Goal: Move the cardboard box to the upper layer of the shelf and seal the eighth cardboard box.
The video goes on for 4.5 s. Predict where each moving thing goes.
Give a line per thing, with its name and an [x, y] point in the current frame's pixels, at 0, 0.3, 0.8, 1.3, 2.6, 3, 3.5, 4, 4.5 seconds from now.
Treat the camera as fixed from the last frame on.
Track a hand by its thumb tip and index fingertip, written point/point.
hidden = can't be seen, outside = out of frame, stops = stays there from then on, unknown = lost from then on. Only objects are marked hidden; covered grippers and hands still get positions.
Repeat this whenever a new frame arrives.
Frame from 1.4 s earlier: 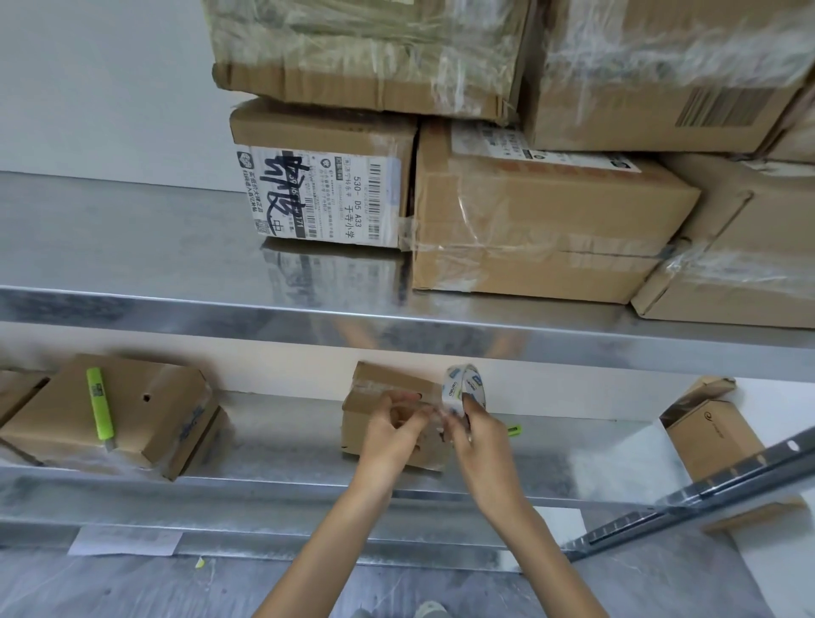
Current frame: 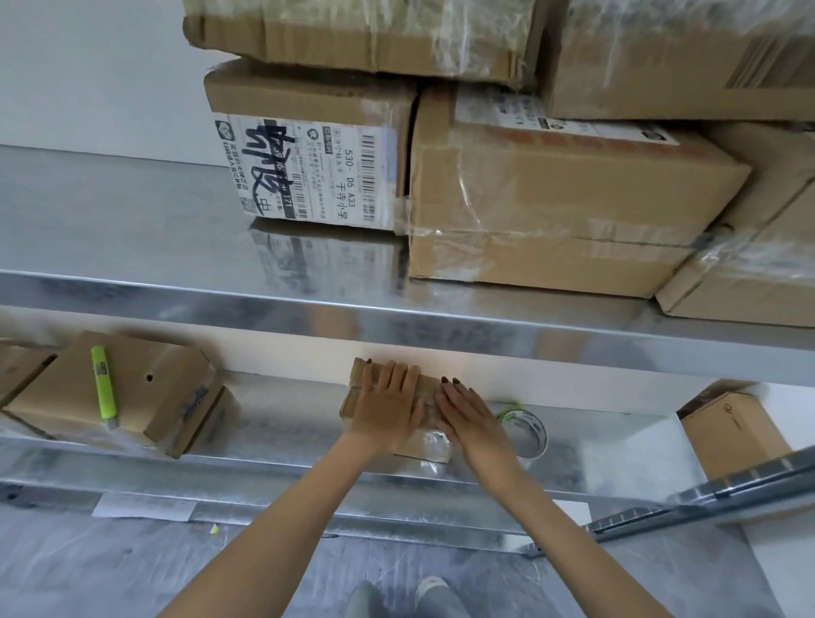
small cardboard box: [401, 413] [401, 414] [385, 433] [389, 434] [405, 425] [405, 429] [401, 415] [397, 442] [397, 439]
left hand: [423, 398]/[413, 366] [425, 400]/[414, 371] [401, 513]/[400, 434] [412, 462]/[397, 382] [401, 439]/[415, 372] [401, 445]/[418, 378] [405, 446]/[396, 385] [397, 484]/[395, 398] [401, 486]/[398, 409]
right hand: [439, 410]/[439, 397] [460, 446]/[442, 410] [417, 489]/[427, 447] [405, 493]/[427, 426] [444, 487]/[450, 409] [446, 434]/[437, 370] [432, 475]/[436, 393] [434, 543]/[428, 466] [414, 457]/[428, 409]

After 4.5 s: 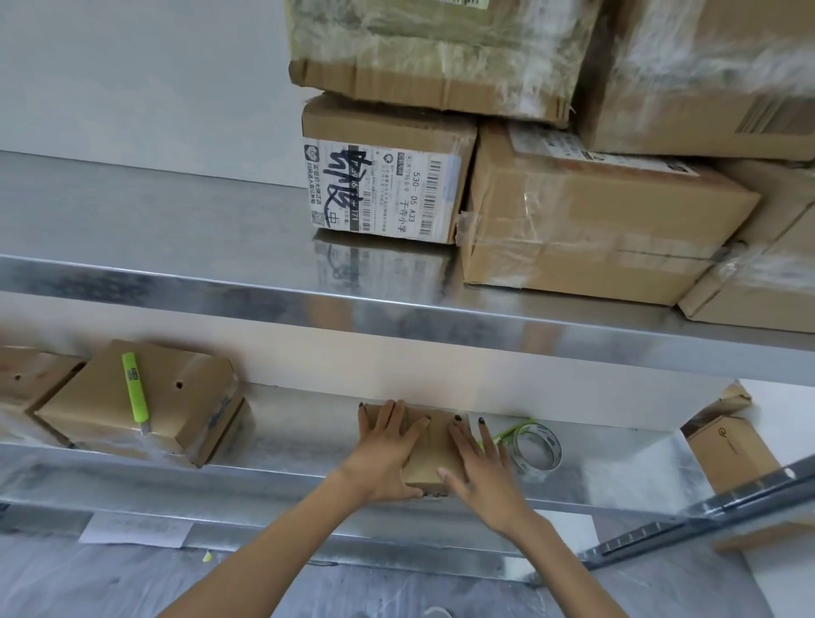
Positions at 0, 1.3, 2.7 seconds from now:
small cardboard box: [420, 449] [407, 461] hidden
left hand: [425, 495]/[420, 420] [376, 422]/[360, 428] unknown

